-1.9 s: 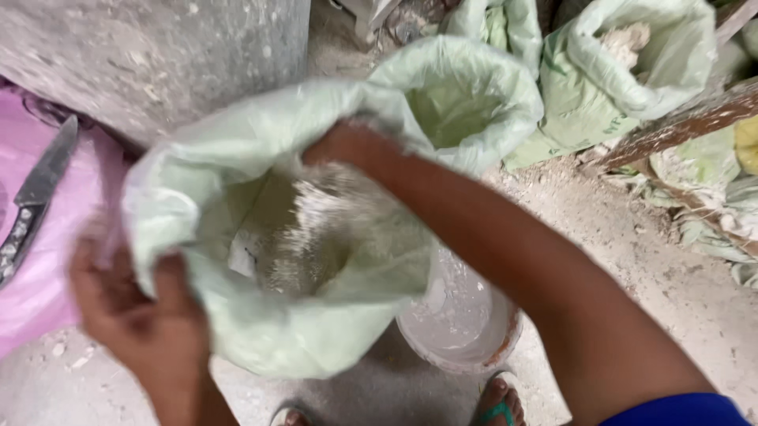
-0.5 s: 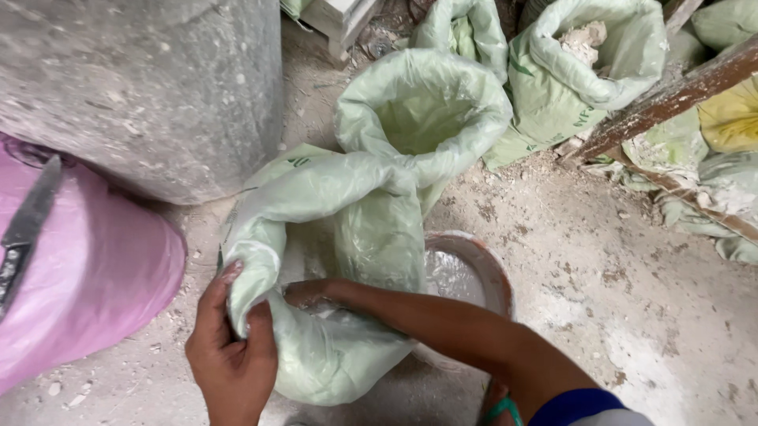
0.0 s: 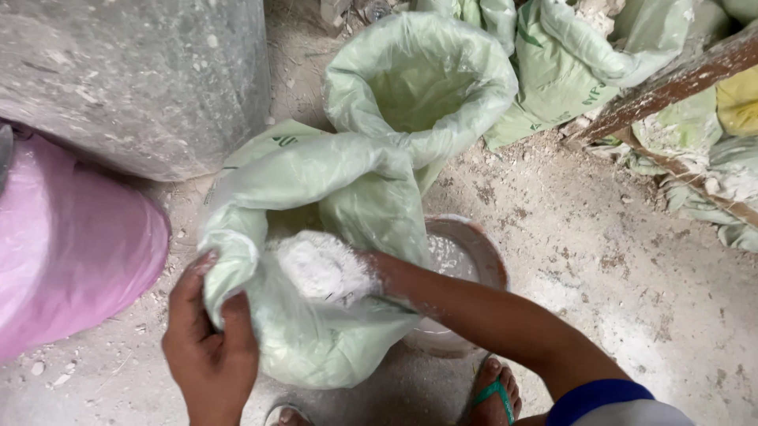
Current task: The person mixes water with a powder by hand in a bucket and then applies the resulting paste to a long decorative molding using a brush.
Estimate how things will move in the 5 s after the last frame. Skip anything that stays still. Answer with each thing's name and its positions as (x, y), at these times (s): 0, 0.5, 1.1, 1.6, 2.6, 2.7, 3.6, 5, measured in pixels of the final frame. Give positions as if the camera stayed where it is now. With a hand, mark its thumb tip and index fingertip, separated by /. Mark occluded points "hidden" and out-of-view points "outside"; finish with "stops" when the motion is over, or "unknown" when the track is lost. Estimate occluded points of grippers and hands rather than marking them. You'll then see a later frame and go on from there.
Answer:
open pale green sack of plaster powder: (314, 254) (285, 247) (291, 251) (316, 255) (311, 250) (310, 253) (282, 249) hidden
left hand: (232, 298)/(209, 265) (195, 285)/(170, 254) (199, 287)/(172, 259) (238, 301)/(224, 263) (210, 300)/(193, 266) (211, 298)/(195, 266) (198, 292)/(179, 253) unknown
right hand: (295, 253)/(267, 265) (474, 230)/(441, 225) (460, 270)/(442, 236) (285, 268)/(307, 265) (410, 256)/(404, 234) (386, 208)/(352, 241) (455, 271)/(440, 263) (422, 212)/(415, 210)

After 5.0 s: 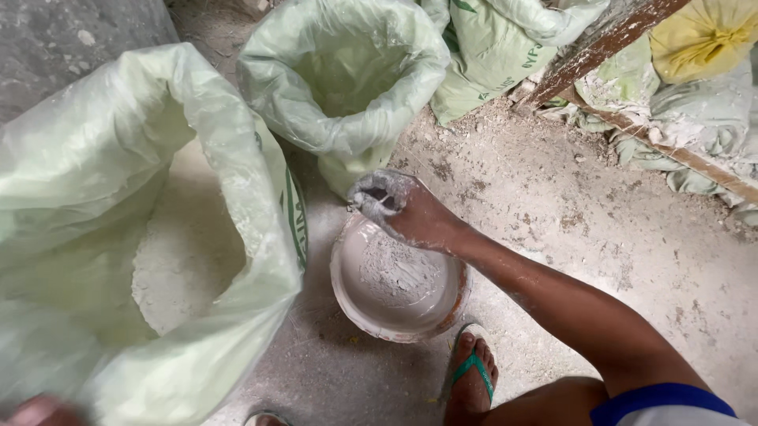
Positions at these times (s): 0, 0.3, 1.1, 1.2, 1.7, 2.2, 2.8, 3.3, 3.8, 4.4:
open pale green sack of plaster powder: hidden (168, 214) (178, 231) (175, 234) (176, 246) stops
plaster-coated orange bucket: (398, 272) (398, 272) (398, 272) (398, 272) (398, 272) (403, 257) (413, 266) (689, 297) outside hidden
right hand: (365, 203)/(358, 201) (243, 259)/(252, 280) (266, 265)/(255, 264) (334, 240)/(318, 240) (413, 262)/(399, 260) (422, 233)/(414, 211) (450, 272)/(452, 263) (674, 308)/(680, 317) outside outside

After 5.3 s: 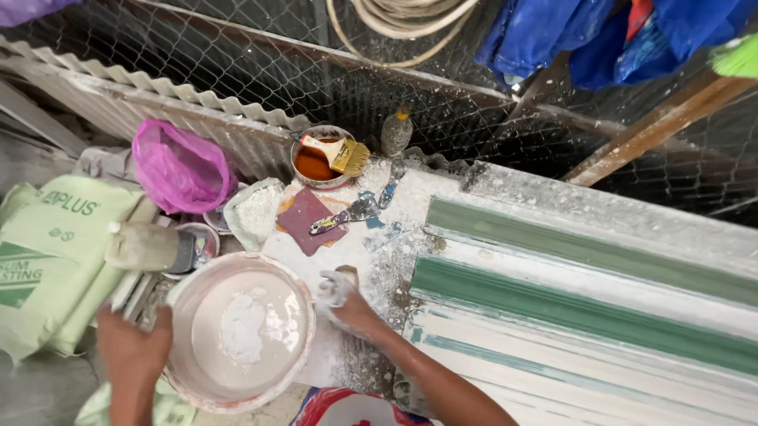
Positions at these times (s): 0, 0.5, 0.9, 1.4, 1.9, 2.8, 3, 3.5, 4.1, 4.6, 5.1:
plaster-coated orange bucket: (237, 331) (257, 317) stops
wide paintbrush with black-tipped handle: (335, 153) (340, 151) (327, 137) (328, 129) (323, 142) (511, 271) (533, 307) (405, 288) (547, 325) (717, 355) outside
left hand: (171, 311)/(115, 309) (340, 149)/(327, 154) (331, 142)/(330, 141) (333, 148)/(335, 141) (325, 163)/(333, 152) (517, 286)/(529, 277) (516, 315)/(544, 311) (390, 294)/(407, 291) (536, 332)/(542, 329) (706, 362)/(703, 357) outside
right hand: (315, 309)/(320, 283) (426, 322)/(420, 315) (461, 357)/(427, 331) (477, 346)/(469, 339) (471, 346)/(463, 338) (506, 417)/(498, 403) (503, 415)/(498, 401) (497, 407)/(489, 392) outside/(548, 424) outside outside

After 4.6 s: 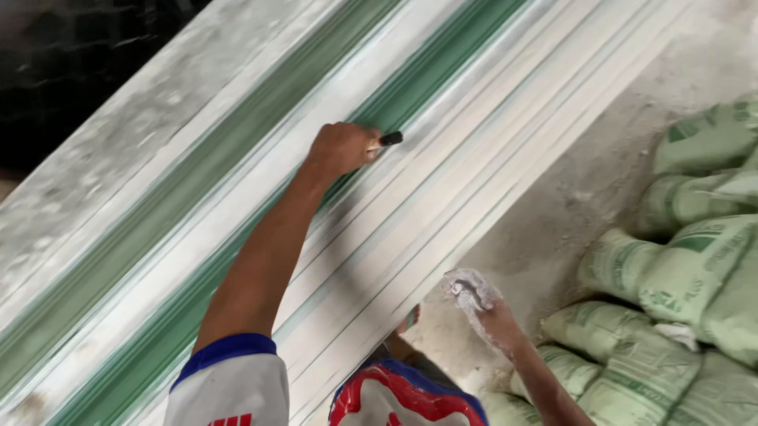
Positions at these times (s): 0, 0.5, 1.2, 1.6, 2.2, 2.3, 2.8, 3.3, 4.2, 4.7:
wide paintbrush with black-tipped handle: (373, 143) outside outside outside outside outside outside (451, 33) (446, 166) (408, 212)
left hand: (375, 157)/(374, 150) (520, 3)/(514, 1) outside outside outside outside outside (458, 42)/(451, 18) (444, 175)/(440, 148) (419, 219)/(402, 202)
right hand: (461, 300)/(451, 286) (578, 124)/(569, 117) outside outside outside outside outside (549, 108)/(548, 90) (559, 134)/(550, 130) (566, 122)/(555, 113)

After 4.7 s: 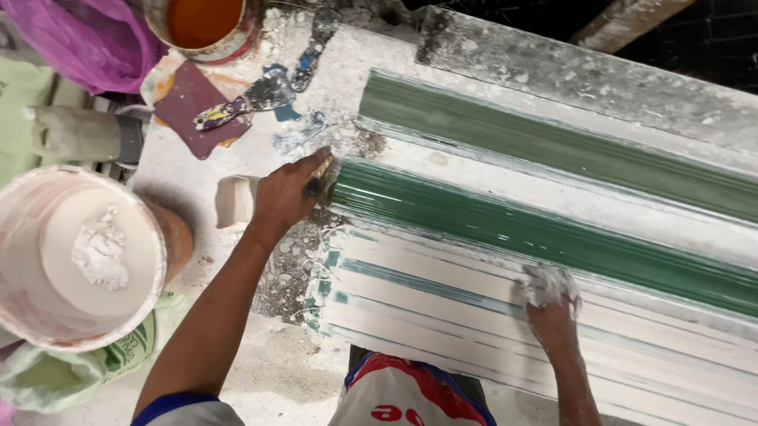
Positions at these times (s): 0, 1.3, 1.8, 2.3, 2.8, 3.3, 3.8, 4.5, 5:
wide paintbrush with black-tipped handle: (322, 174) (513, 195) (550, 205) (705, 246) outside outside outside outside hidden
left hand: (321, 195)/(331, 159) (513, 209)/(509, 174) (539, 224)/(559, 182) (698, 255)/(712, 225) outside outside/(415, 415) outside outside unknown
right hand: (525, 292)/(528, 274) (582, 357)/(584, 336) (586, 343)/(596, 324) (701, 342)/(697, 326) (750, 360)/(732, 341) (636, 306)/(619, 281) outside outside outside

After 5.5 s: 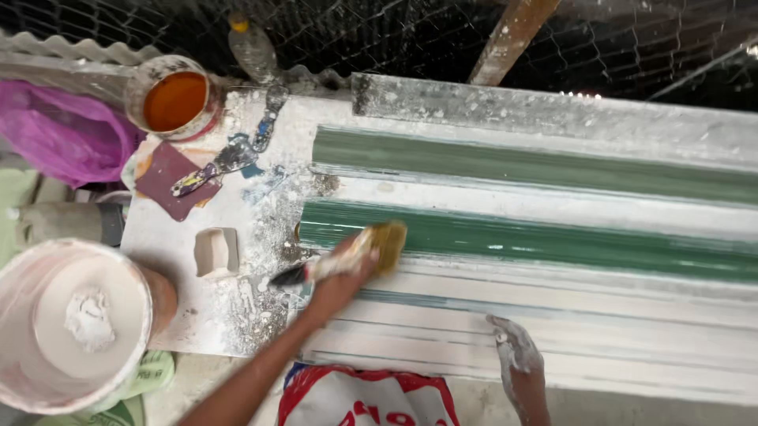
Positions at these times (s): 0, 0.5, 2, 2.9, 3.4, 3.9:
wide paintbrush with black-tipped handle: (355, 257) (394, 173) (617, 185) outside outside outside
left hand: (377, 257)/(383, 241) (391, 182)/(407, 176) (603, 190)/(602, 183) outside outside outside
right hand: (503, 348)/(495, 325) (456, 338)/(455, 320) (624, 363)/(619, 346) outside outside outside

